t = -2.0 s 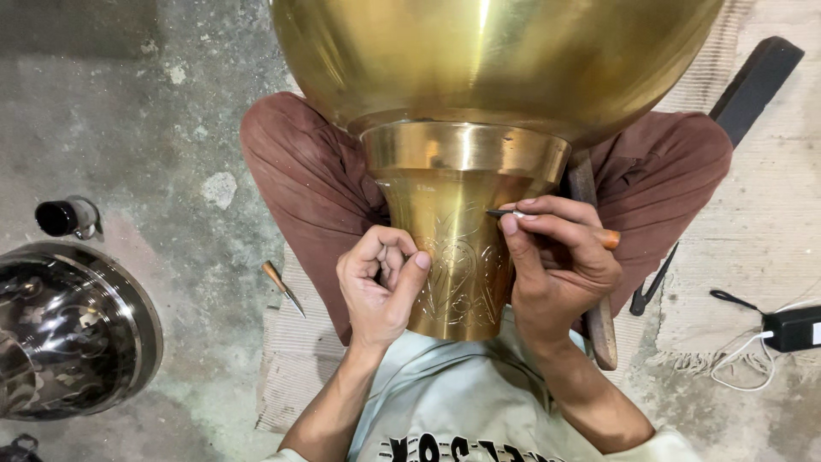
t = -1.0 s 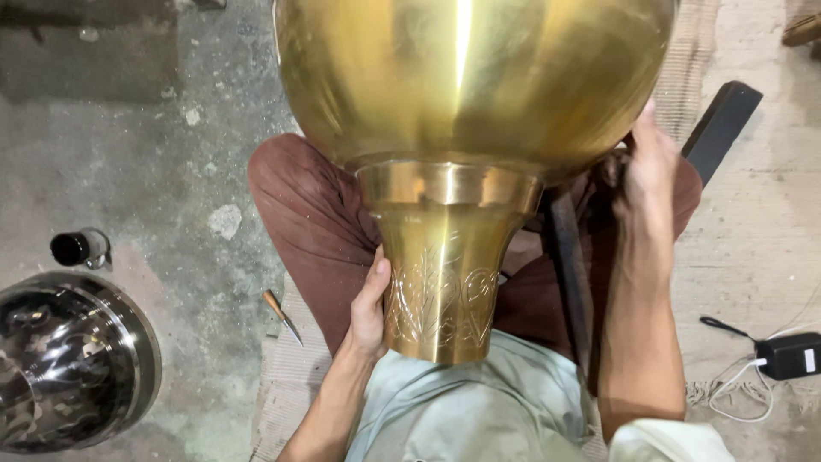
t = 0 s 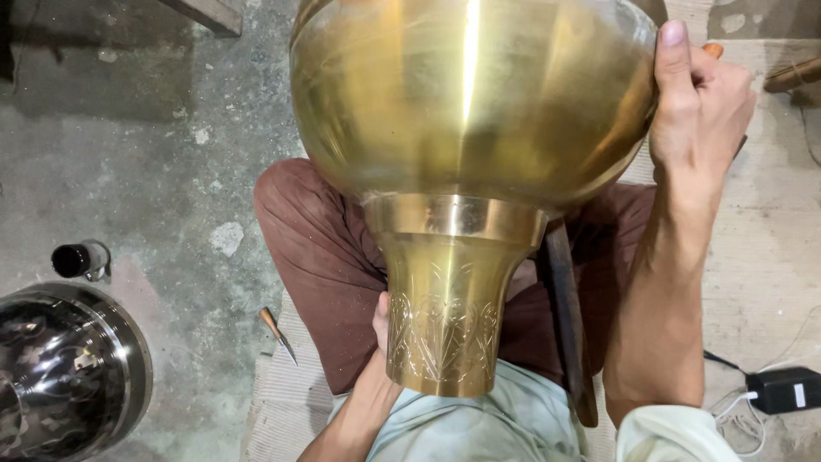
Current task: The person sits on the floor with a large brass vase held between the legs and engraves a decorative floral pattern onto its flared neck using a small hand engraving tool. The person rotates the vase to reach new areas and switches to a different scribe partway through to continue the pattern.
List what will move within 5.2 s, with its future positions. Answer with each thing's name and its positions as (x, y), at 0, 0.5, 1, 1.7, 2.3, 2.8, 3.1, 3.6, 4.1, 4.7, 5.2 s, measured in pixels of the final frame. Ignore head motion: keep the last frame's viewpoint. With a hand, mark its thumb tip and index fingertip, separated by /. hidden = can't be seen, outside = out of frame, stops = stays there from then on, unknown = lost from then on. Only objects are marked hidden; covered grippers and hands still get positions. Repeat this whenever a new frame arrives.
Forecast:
large brass vase: (462, 154) (457, 162) (457, 167) (453, 174) stops
engraving tool with orange handle: (703, 62) (606, 270) (532, 300) (530, 304) (530, 305) (527, 312) (525, 317) (521, 322) (517, 324) (507, 332) (559, 289)
left hand: (383, 283)/(449, 262) (379, 280)/(436, 277) (383, 311)/(381, 254) (392, 317)/(381, 255) (394, 318)/(381, 254) (395, 320)/(382, 254) (396, 320)/(383, 252) (396, 320)/(383, 252) (398, 322)/(385, 253) (398, 321)/(383, 254) (392, 318)/(380, 254)
right hand: (678, 37)/(668, 106) (559, 260)/(576, 244) (500, 288)/(522, 274) (502, 292)/(510, 289) (501, 293)/(508, 294) (501, 299)/(505, 300) (493, 301)/(496, 306) (486, 306)/(492, 308) (484, 306)/(489, 308) (470, 315)/(473, 318) (525, 282)/(535, 279)

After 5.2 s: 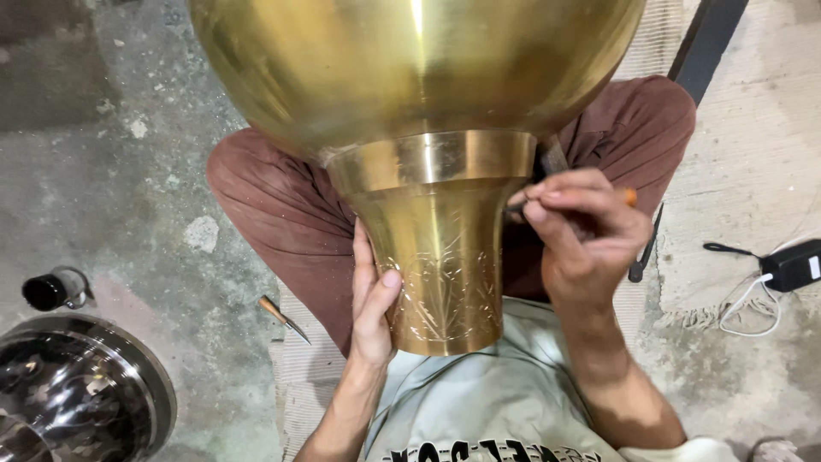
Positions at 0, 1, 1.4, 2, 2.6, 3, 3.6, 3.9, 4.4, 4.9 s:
large brass vase: (426, 100) (420, 97) (421, 103) (417, 111) (418, 114) (416, 116) (415, 118) (416, 117) (418, 115) (424, 113)
engraving tool with orange handle: (571, 203) (541, 196) (540, 199) (536, 202) stops
right hand: (531, 204)/(543, 198) (494, 200)/(504, 203) (491, 205)/(503, 208) (491, 211)/(501, 215) (496, 219)/(509, 225) (498, 222)/(512, 226) (499, 222)/(511, 226) (501, 229)/(516, 232) (501, 223)/(514, 222) (489, 221)/(507, 220)

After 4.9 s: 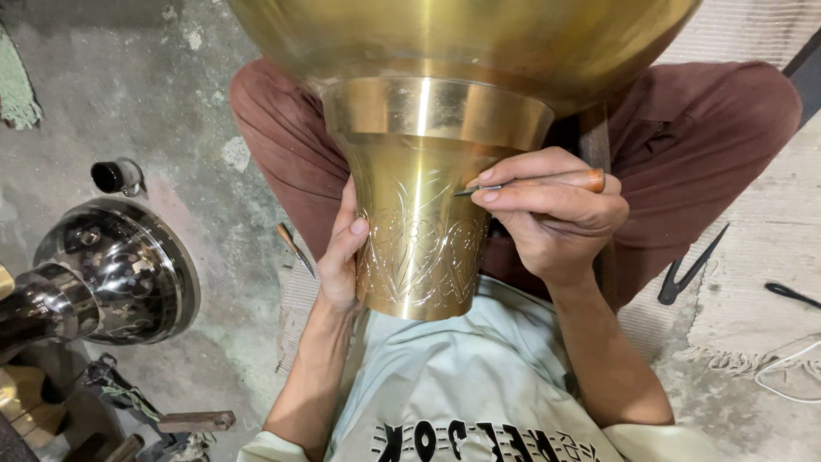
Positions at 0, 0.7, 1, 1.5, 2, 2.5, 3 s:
engraving tool with orange handle: (529, 185) (528, 189) (528, 190) (529, 191) (531, 191) (519, 214) (518, 224)
right hand: (475, 193)/(490, 195) (478, 196)/(489, 203) (482, 196)/(487, 205) (483, 201)/(490, 211) (484, 208)/(495, 213) (477, 207)/(486, 216) (471, 209)/(484, 216)

